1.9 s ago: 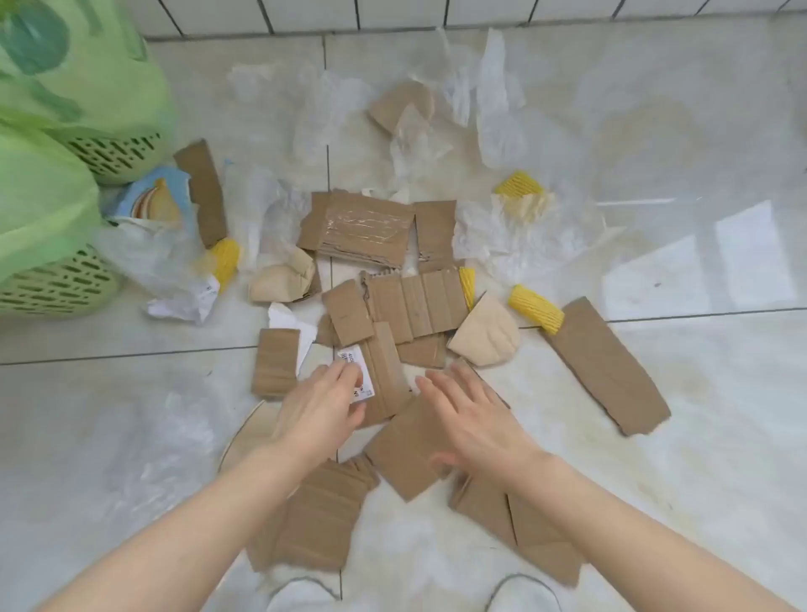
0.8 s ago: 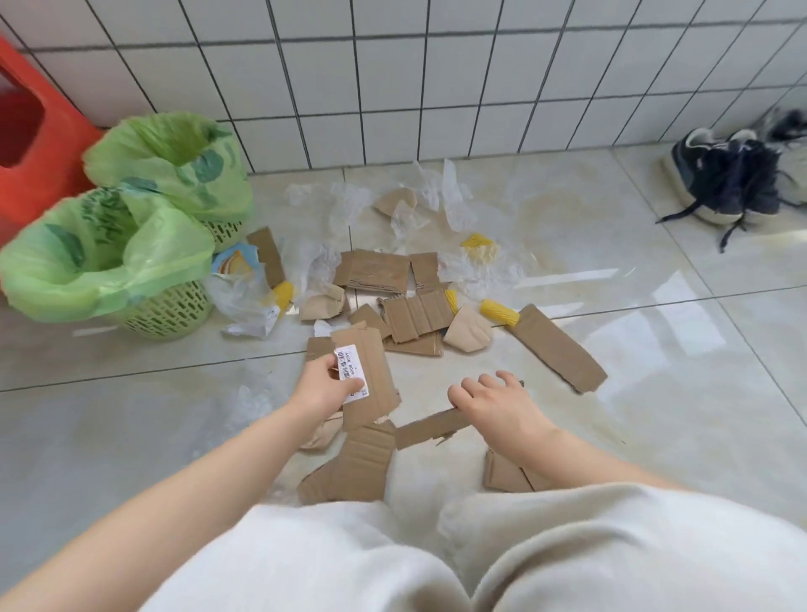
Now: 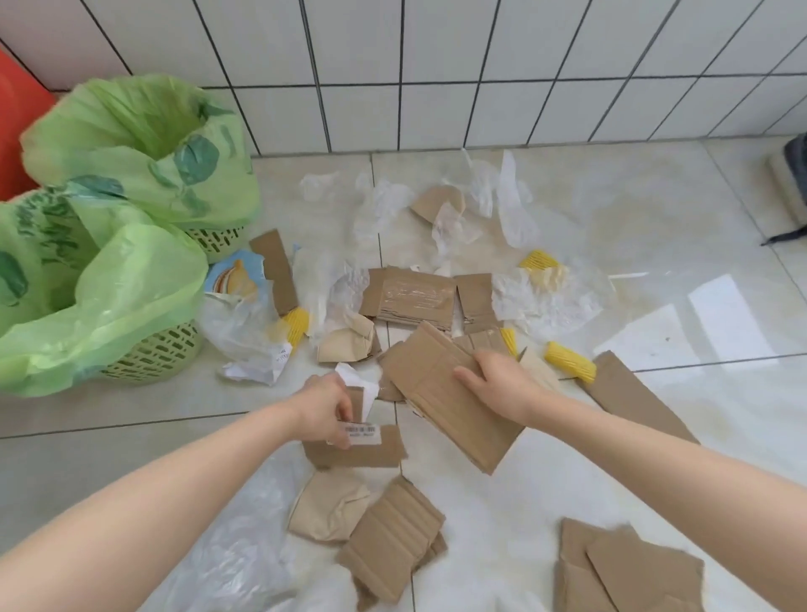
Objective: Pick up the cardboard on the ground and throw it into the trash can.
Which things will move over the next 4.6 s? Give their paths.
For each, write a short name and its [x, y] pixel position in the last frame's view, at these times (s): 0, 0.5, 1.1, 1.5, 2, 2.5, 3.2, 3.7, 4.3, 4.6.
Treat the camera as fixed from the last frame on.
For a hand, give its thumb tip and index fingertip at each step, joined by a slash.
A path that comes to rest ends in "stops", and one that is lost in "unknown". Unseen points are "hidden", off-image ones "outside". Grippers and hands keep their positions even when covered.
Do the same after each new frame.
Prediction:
cardboard piece with barcode label: [359, 444] [357, 444] [358, 463] [324, 424] [161, 352] outside [4, 267] [89, 304] [55, 317] [32, 326]
folded flat cardboard piece: [451, 394] [382, 390] [399, 411] [396, 370] [292, 297] [26, 197] [38, 247] [57, 260] [85, 275] [97, 283]
left hand: [351, 446]/[348, 428] [362, 429]/[343, 423] [366, 452]/[348, 441] [322, 432]/[300, 427] [145, 353]/[86, 345] outside [33, 291]/outside [67, 315]/[77, 303] [62, 305]/[76, 287] [226, 435]/[242, 423]
right hand: [455, 367]/[473, 377] [391, 387]/[415, 366] [396, 411]/[416, 392] [401, 363]/[408, 351] [298, 287]/[304, 262] [42, 182]/[40, 160] [69, 269]/[67, 245] [51, 262]/[90, 268] [168, 311]/[175, 310] [302, 445]/[304, 437]

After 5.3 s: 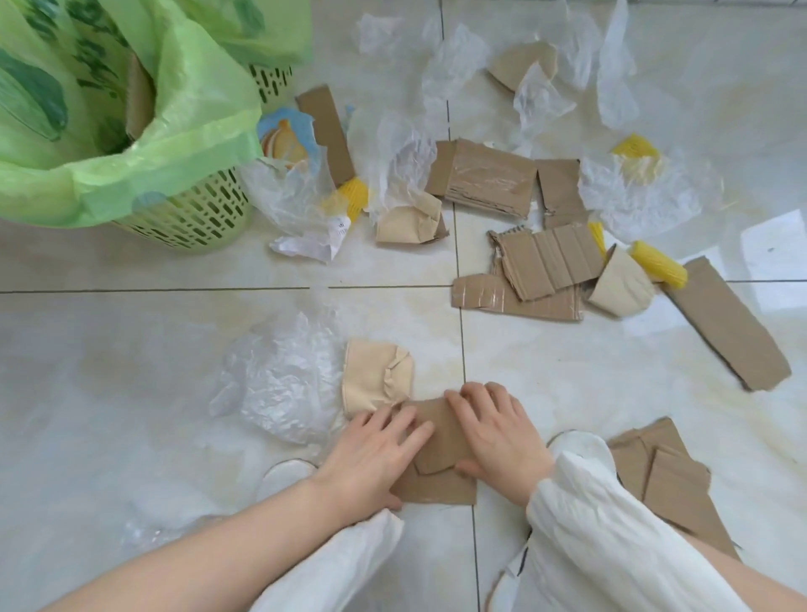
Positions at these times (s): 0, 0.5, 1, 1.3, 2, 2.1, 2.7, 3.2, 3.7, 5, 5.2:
ribbed cardboard rectangle: [441, 435] [474, 400] [496, 379] [551, 377] [621, 422] [612, 411] [597, 380] [589, 373] [584, 375] [600, 298] [595, 298]
ribbed cardboard strip: [435, 486] [430, 435] [442, 379] [403, 348] [409, 348] [410, 347] [436, 352] [428, 330] [415, 337] [393, 258] [392, 264]
crumpled tan paper: [377, 376] [377, 376] [377, 376] [375, 364] [371, 338] [370, 337] [427, 307] [435, 296] [436, 297] [427, 265] [430, 271]
folded tan paper wad: [410, 220] [410, 220] [410, 220] [410, 220] [410, 220] [410, 220] [410, 220] [410, 220] [410, 220] [410, 220] [420, 194]
large creased cardboard piece: [668, 480] [668, 480] [668, 480] [668, 480] [668, 480] [735, 489] [682, 415] [688, 405] [687, 388] [645, 377] [645, 377]
left hand: [395, 514]/[425, 430] [393, 466]/[427, 408] [430, 412]/[444, 341] [405, 378]/[386, 359] [408, 371]/[399, 348] [412, 368]/[401, 342] [430, 370]/[438, 343] [441, 341]/[430, 318] [445, 342]/[431, 323] [424, 251]/[403, 223] [428, 258]/[415, 219]
right hand: [467, 495]/[459, 409] [476, 445]/[495, 377] [501, 397]/[516, 360] [558, 389]/[589, 373] [634, 418]/[669, 436] [625, 409]/[657, 420] [602, 397]/[645, 394] [600, 388]/[636, 377] [600, 385]/[625, 355] [616, 294]/[638, 276] [616, 296]/[637, 279]

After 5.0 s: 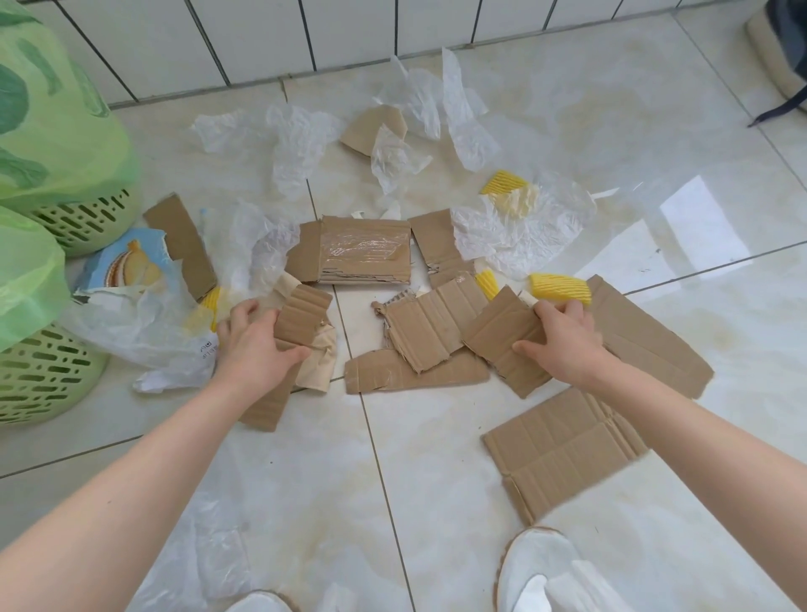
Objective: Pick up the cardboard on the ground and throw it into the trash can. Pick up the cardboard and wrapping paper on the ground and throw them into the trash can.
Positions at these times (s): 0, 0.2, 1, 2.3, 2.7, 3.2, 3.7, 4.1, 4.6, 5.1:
ribbed cardboard rectangle: [511, 341] [504, 342] [488, 344] [250, 330] outside outside outside outside outside hidden
ribbed cardboard strip: [288, 353] [288, 359] [301, 342] outside hidden outside outside outside outside outside
crumpled tan paper: [318, 357] [322, 363] [329, 355] outside outside outside hidden hidden hidden hidden
folded tan paper wad: [285, 290] [290, 286] hidden [142, 357] outside hidden hidden hidden hidden hidden
rounded tan paper piece: hidden hidden hidden [209, 376] outside outside hidden hidden hidden hidden
left hand: [308, 346]/[281, 320] [314, 353]/[293, 312] [326, 342]/[304, 324] outside outside outside outside outside outside [64, 194]/[88, 196]
right hand: [515, 342]/[534, 315] [515, 345]/[532, 320] [518, 344]/[513, 329] [259, 340]/[278, 342] outside outside outside outside outside [275, 270]/[269, 264]

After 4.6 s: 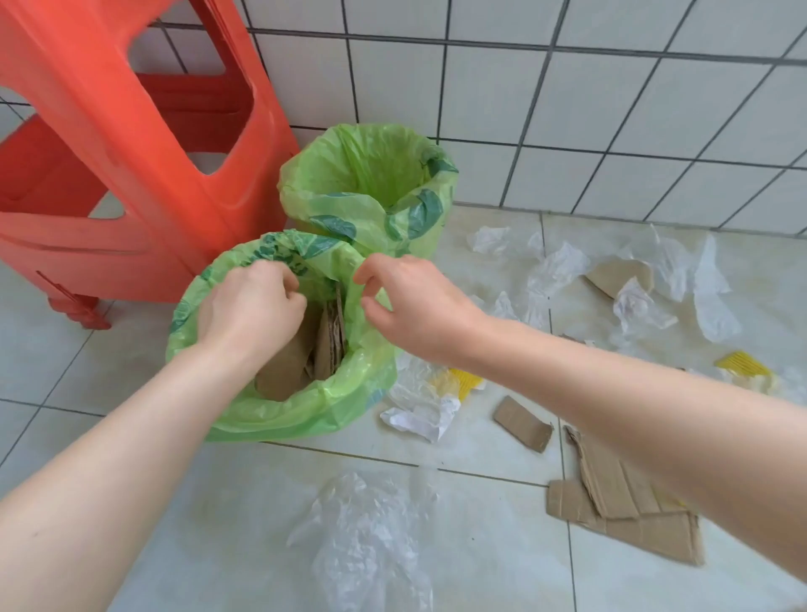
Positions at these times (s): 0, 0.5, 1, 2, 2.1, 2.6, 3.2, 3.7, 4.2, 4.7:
large creased cardboard piece: outside outside outside outside outside outside outside outside [731, 546] [622, 443]
torn corrugated cardboard piece: [620, 480] [620, 480] [620, 480] [589, 449] [597, 443] [712, 484] outside outside [681, 505] [577, 364]
long cardboard with torn label: [627, 525] [627, 525] [627, 525] [627, 525] [627, 525] [587, 468] [597, 464] [589, 501] [558, 464] [461, 346]
small cardboard scrap: [522, 423] [522, 423] [522, 423] [500, 419] [502, 419] [567, 470] [580, 486] [582, 486] [549, 435] [442, 346]
left hand: [289, 289]/[295, 281] [488, 292]/[484, 291] [500, 420]/[503, 420] [495, 419]/[498, 410] [496, 418]/[499, 416] [571, 480]/[559, 470] [579, 489]/[565, 481] [577, 500]/[574, 487] [555, 454]/[558, 425] [461, 349]/[458, 330]
right hand: [367, 283]/[355, 267] [548, 365]/[536, 357] [610, 470]/[597, 458] [599, 454]/[600, 418] [603, 436]/[608, 416] [724, 477]/[755, 491] outside/[750, 573] outside/[757, 572] [732, 540]/[743, 534] [606, 386]/[601, 374]

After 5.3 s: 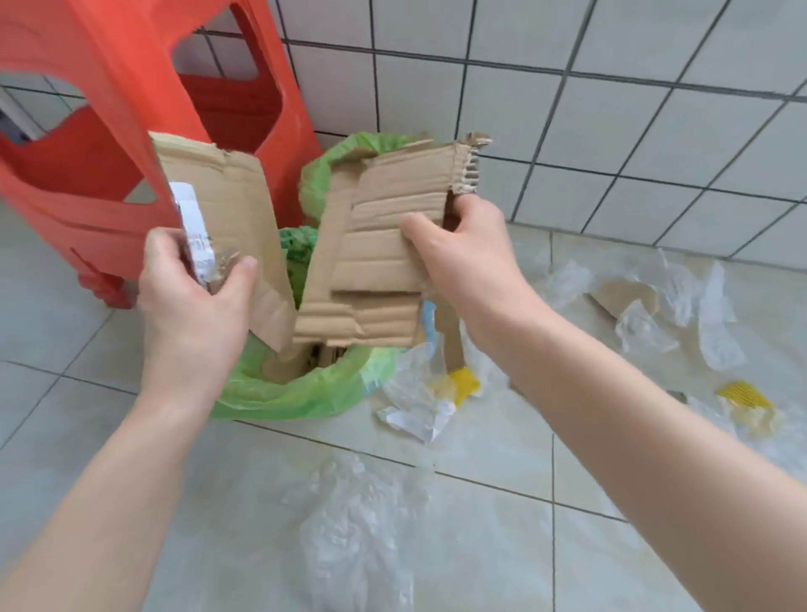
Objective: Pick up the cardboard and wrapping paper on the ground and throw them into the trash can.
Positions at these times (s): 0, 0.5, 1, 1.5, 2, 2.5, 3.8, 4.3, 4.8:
large creased cardboard piece: [359, 278] [326, 293] [324, 318] [340, 305] stops
torn corrugated cardboard piece: [397, 221] [336, 236] [334, 299] [350, 312] [350, 312] hidden hidden hidden hidden
long cardboard with torn label: [227, 233] [249, 238] [299, 288] [311, 318] stops
blue printed snack wrapper: [429, 322] [429, 322] [429, 322] [429, 322] [429, 322] [429, 322] [447, 348] [472, 316] [438, 369]
plain cardboard strip: [449, 334] [449, 334] [449, 334] [449, 334] [449, 334] [449, 334] [464, 335] [506, 309] [591, 398]
left hand: [248, 250]/[211, 242] [243, 275]/[221, 273] [292, 305]/[280, 318] [325, 299]/[309, 278] [488, 347]/[496, 324] [412, 362]/[414, 347] [443, 359]/[420, 319] [454, 311]/[448, 303] [433, 373]/[397, 339]
right hand: [403, 218]/[405, 217] [325, 262]/[341, 266] [342, 275]/[350, 296] [473, 293]/[469, 304] [540, 360]/[533, 368] [474, 367]/[465, 357] [472, 354]/[473, 354] [503, 324]/[498, 326] [589, 405]/[595, 407]

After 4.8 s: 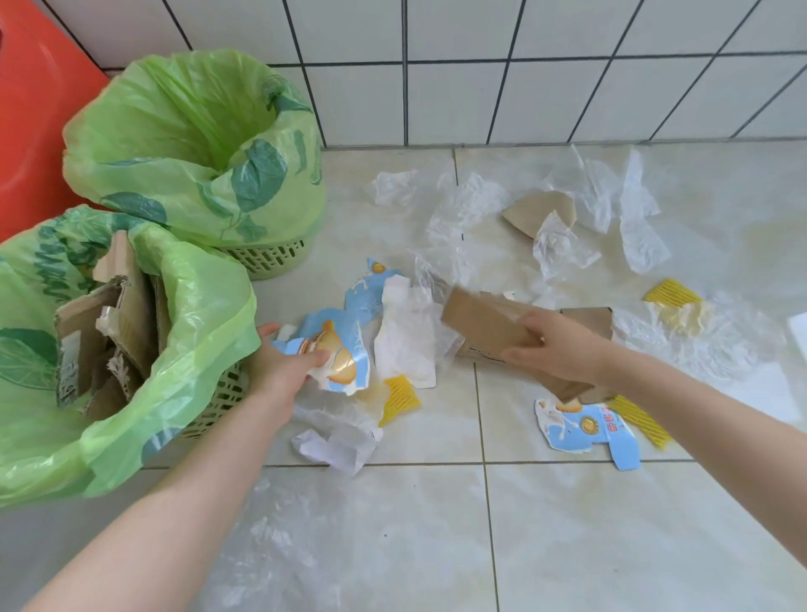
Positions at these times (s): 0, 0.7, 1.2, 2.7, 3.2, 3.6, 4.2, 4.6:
blue printed snack wrapper: [330, 351] [340, 339] [334, 272] [201, 294] outside outside [27, 333] outside
plain cardboard strip: [511, 341] [493, 356] [515, 331] [425, 317] [246, 308] [107, 317] [89, 298] [100, 323]
taped folded cardboard: [504, 315] [514, 316] [519, 311] [319, 449] outside outside outside outside
left hand: [331, 354]/[283, 324] [347, 345]/[304, 316] [334, 282]/[320, 268] [232, 286]/[201, 260] outside [35, 363]/[26, 347] [105, 332]/[86, 297] [28, 325]/[44, 347]
right hand: [506, 352]/[515, 351] [517, 361]/[511, 351] [529, 346]/[548, 343] [415, 325]/[419, 316] [192, 313]/[206, 226] [89, 300]/[102, 306] [83, 292]/[95, 301] [119, 305]/[114, 322]

